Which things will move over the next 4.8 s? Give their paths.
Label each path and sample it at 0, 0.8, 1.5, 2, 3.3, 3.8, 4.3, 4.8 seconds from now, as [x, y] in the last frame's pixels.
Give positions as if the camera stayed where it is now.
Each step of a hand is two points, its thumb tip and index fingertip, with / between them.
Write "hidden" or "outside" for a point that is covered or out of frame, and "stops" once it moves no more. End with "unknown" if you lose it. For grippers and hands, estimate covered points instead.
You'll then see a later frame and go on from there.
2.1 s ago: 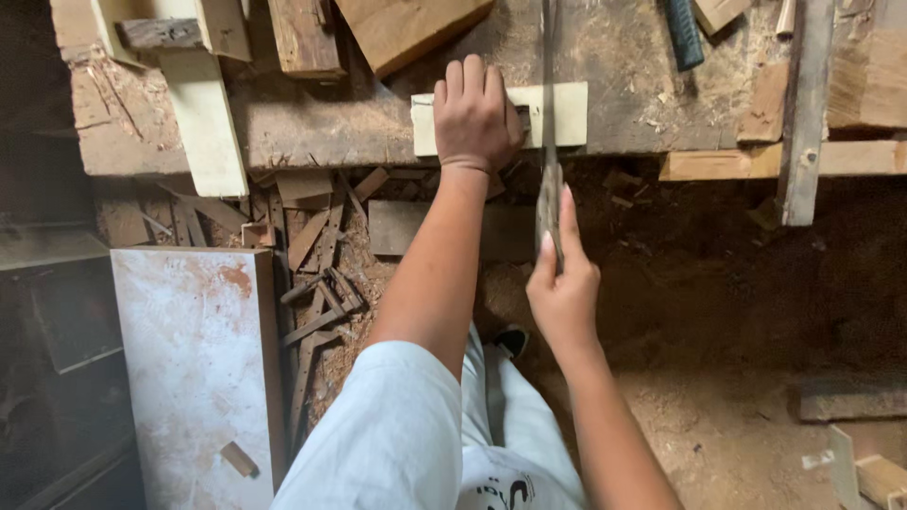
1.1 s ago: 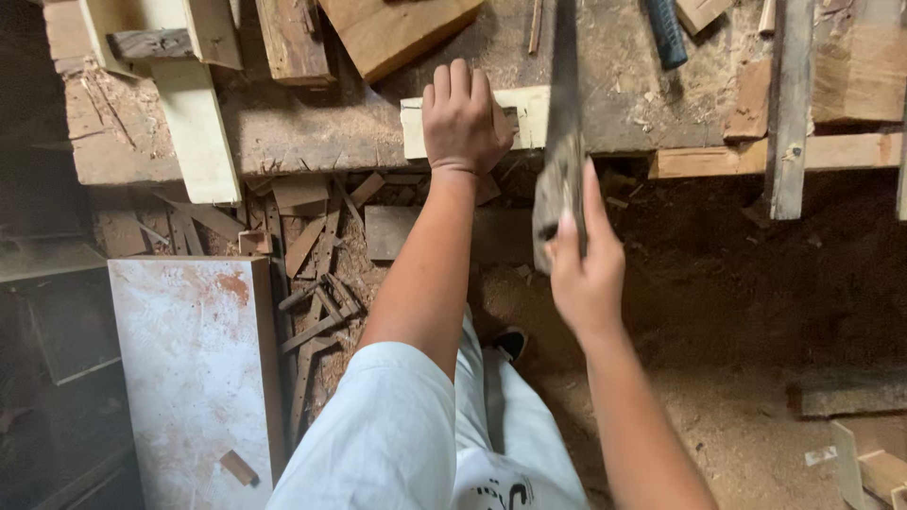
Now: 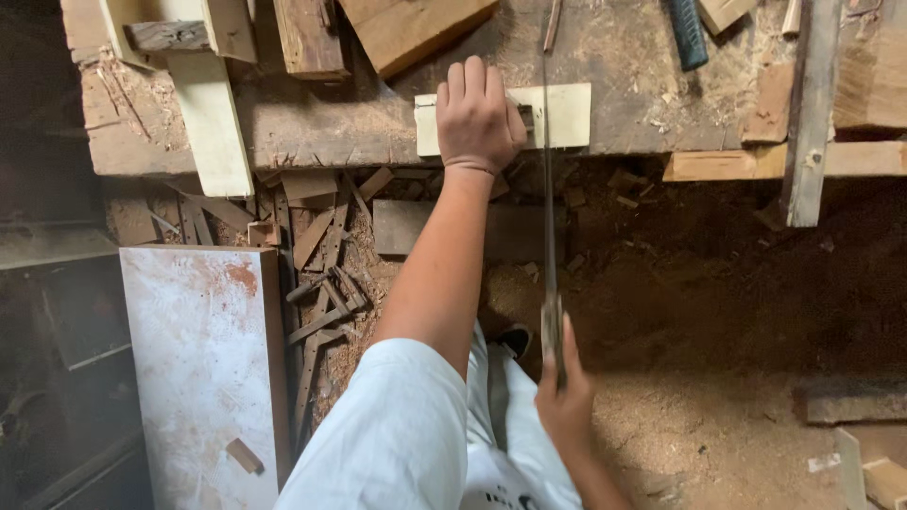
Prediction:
hand saw with wooden handle: [550, 227] [565, 84] [560, 143] [574, 273] [570, 305] [559, 82] [563, 86] [565, 69]
right hand: [548, 360]/[567, 321] [569, 203]/[591, 150] [557, 276]/[577, 236] [573, 405]/[586, 369] [576, 428]/[588, 394] [556, 215]/[578, 167] [560, 216]/[582, 172] [558, 205]/[579, 160]

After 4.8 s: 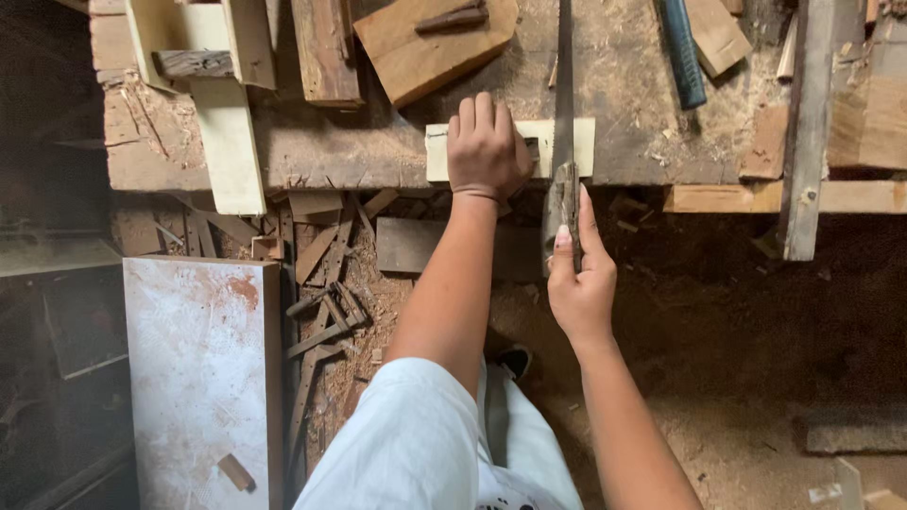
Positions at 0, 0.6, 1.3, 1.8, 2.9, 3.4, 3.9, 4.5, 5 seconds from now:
hand saw with wooden handle: [564, 106] [551, 283] [560, 100] [557, 117] [581, 335] [563, 99] [557, 115] [556, 343] outside
small pale plywood piece with a slot: [510, 150] [511, 153] [507, 153] [509, 153] [512, 156] [508, 155] [506, 155] [507, 152] [528, 137]
left hand: [509, 130]/[498, 119] [512, 140]/[501, 129] [506, 134]/[496, 129] [509, 134]/[499, 128] [511, 136]/[501, 128] [506, 133]/[496, 129] [504, 134]/[494, 127] [507, 136]/[497, 129] [561, 192]/[539, 107]
right hand: [559, 233]/[579, 190] [559, 415]/[573, 380] [566, 227]/[582, 185] [562, 246]/[578, 208] [581, 455]/[594, 425] [557, 219]/[577, 175] [557, 232]/[573, 194] [573, 446]/[579, 415] outside

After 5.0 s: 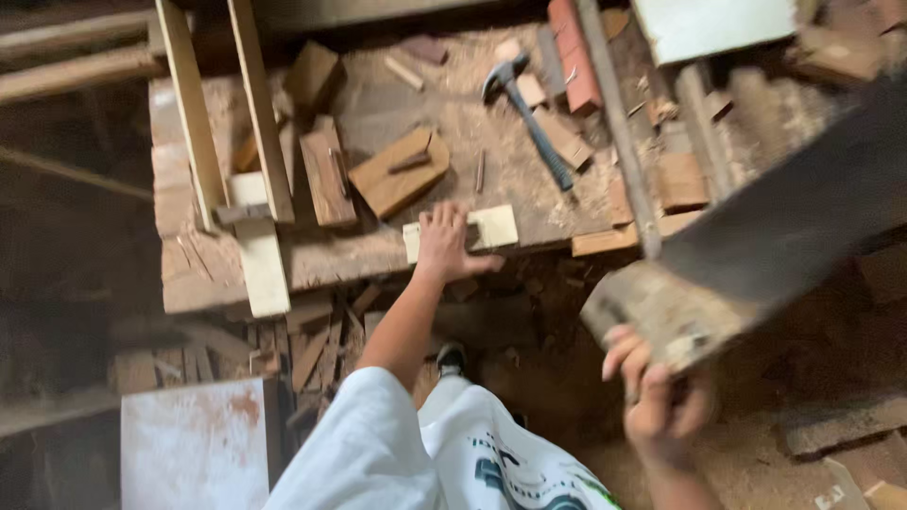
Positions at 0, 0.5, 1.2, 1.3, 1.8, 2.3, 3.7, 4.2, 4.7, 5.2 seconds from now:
hand saw with wooden handle: [772, 234] [758, 111] [530, 174] [522, 183] [513, 190] [512, 190] [524, 228] [520, 228] [521, 222] [524, 233]
small pale plywood piece with a slot: [461, 234] [486, 251] [465, 231] [462, 224] [478, 225] [483, 224] [487, 233] [482, 228] [484, 227] [478, 237]
left hand: [488, 264]/[463, 216] [489, 265]/[493, 232] [479, 237]/[473, 217] [480, 231]/[475, 211] [490, 227]/[484, 208] [481, 228]/[488, 205] [496, 221]/[485, 226] [497, 215]/[483, 219] [491, 208]/[482, 221] [491, 209]/[480, 213]
right hand: [654, 367]/[642, 372] [707, 255]/[685, 249] [553, 253]/[552, 239] [552, 259]/[556, 237] [539, 258]/[543, 239] [540, 275]/[546, 264] [573, 327]/[563, 302] [545, 326]/[546, 303] [547, 307]/[541, 293] [557, 323]/[550, 311]

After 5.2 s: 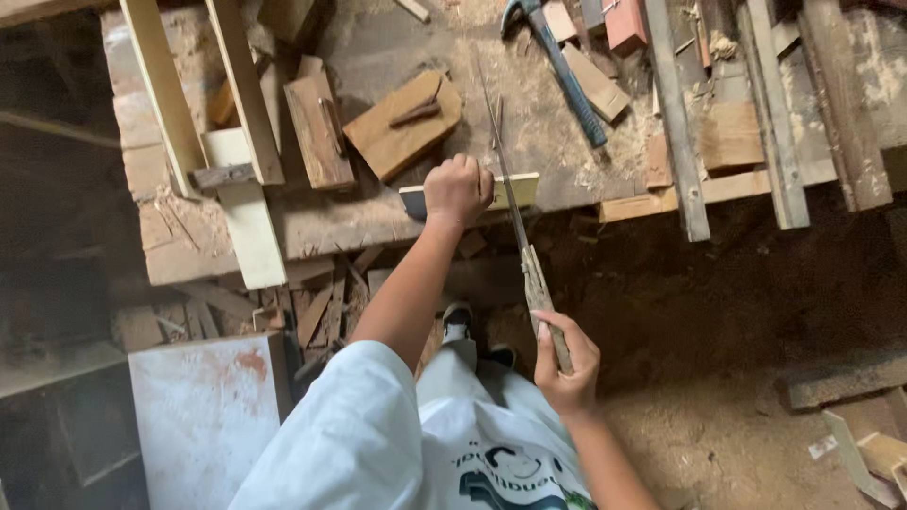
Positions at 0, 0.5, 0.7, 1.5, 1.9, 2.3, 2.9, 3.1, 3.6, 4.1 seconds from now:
hand saw with wooden handle: [513, 205] [504, 214] [507, 226] [501, 212] [499, 202] [496, 198] [498, 213] [494, 203] [495, 222] [499, 229]
small pale plywood piece with a slot: [469, 195] [465, 208] [463, 218] [462, 211] stops
left hand: [484, 162]/[471, 167] [473, 176]/[464, 182] [472, 178]/[464, 188] stops
right hand: [544, 315]/[537, 300] [535, 319]/[531, 310] [544, 337]/[542, 330] [533, 320]/[529, 313] [532, 307]/[529, 301] [532, 308]/[527, 302] [527, 314]/[524, 306] [518, 299]/[514, 292] [521, 313]/[517, 306] [519, 311]/[514, 303]

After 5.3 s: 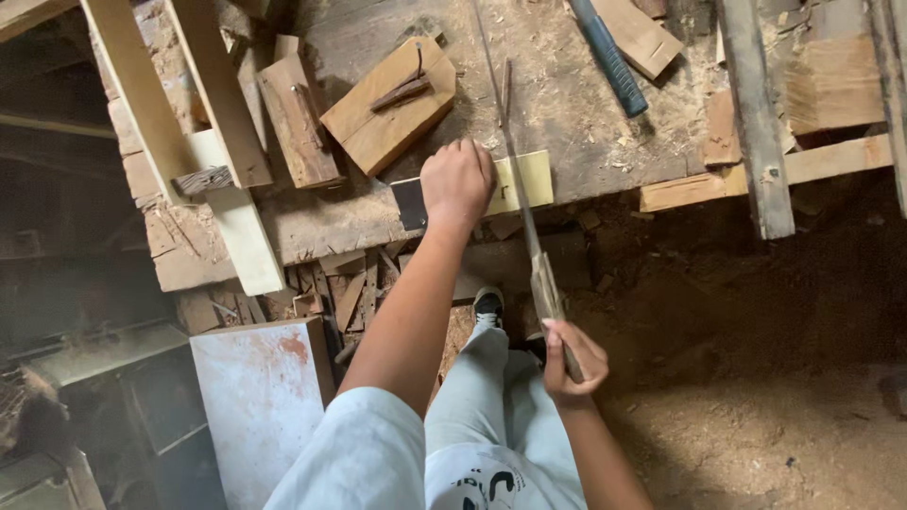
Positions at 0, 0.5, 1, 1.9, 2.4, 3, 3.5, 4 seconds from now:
hand saw with wooden handle: [523, 198] [519, 209] [510, 175] [513, 182] [521, 205] [516, 194] [529, 223] [538, 206]
left hand: [479, 150]/[468, 162] [479, 143]/[469, 155] [479, 147]/[468, 157] [477, 142]/[468, 154] [480, 144]/[470, 155] [481, 144]/[470, 156] [483, 143]/[472, 154] [487, 134]/[479, 144]
right hand: [552, 331]/[546, 319] [546, 324]/[541, 314] [543, 306]/[540, 298] [540, 302]/[534, 293] [544, 333]/[539, 321] [550, 329]/[545, 317] [569, 365]/[577, 320] [567, 326]/[571, 292]

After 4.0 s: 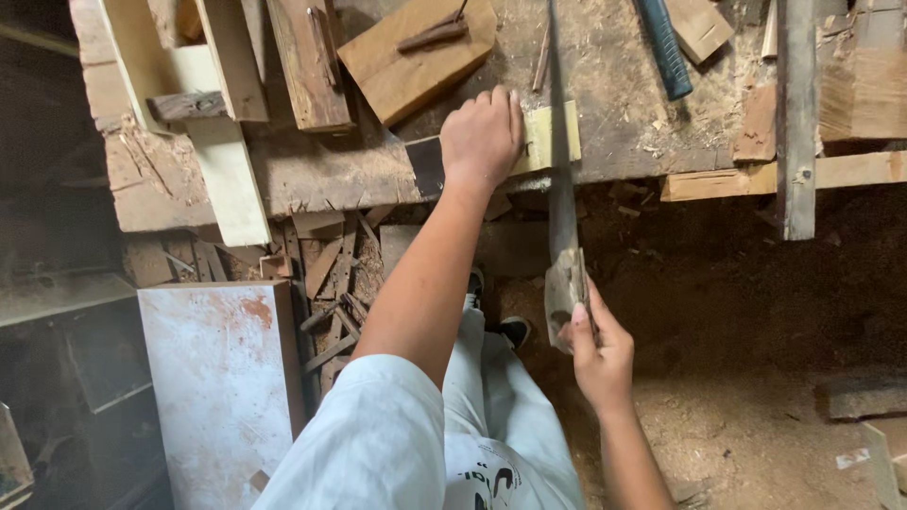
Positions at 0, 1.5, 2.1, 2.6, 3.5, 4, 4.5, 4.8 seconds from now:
hand saw with wooden handle: [561, 184] [581, 297] [560, 86] [552, 136] [565, 88] [547, 127] [559, 278] [580, 287]
right hand: [577, 311]/[583, 278] [579, 421]/[575, 397] [582, 195]/[575, 164] [566, 261]/[571, 231] [588, 211]/[582, 178] [560, 248]/[563, 217] [575, 407]/[575, 376] [600, 418]/[599, 391]

